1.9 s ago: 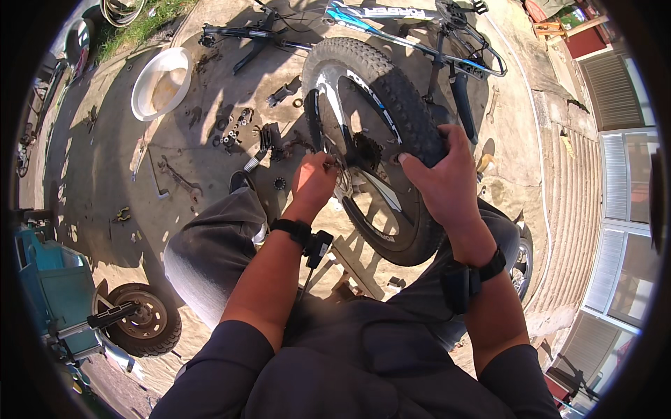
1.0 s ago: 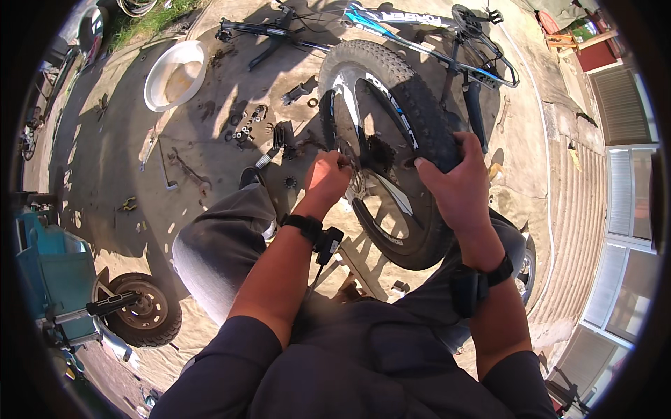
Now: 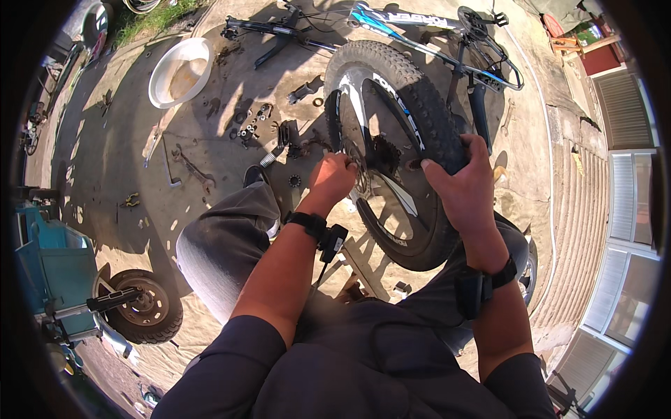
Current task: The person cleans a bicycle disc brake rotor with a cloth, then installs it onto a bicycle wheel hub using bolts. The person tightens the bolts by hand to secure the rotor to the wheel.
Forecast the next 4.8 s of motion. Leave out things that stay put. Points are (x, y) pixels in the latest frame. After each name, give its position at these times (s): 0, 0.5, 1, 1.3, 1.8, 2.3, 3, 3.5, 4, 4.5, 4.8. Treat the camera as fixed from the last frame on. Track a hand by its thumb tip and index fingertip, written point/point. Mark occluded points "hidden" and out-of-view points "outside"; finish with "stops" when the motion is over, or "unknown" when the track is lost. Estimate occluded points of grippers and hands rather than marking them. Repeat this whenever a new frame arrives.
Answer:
left hand: (354, 165)/(348, 167) (355, 166)/(350, 167) (356, 166)/(351, 163) (356, 167)/(351, 166) (355, 167)/(352, 166) (356, 166)/(351, 165) (356, 167)/(350, 166) (344, 160)/(342, 157) (324, 158)/(326, 151) (329, 175)/(330, 169) (344, 175)/(343, 172)
right hand: (430, 161)/(457, 140) (431, 162)/(459, 141) (432, 161)/(460, 140) (431, 160)/(458, 142) (431, 160)/(459, 142) (432, 161)/(460, 141) (432, 160)/(459, 142) (431, 160)/(459, 142) (436, 158)/(462, 140) (440, 147)/(465, 131) (441, 144)/(466, 128)

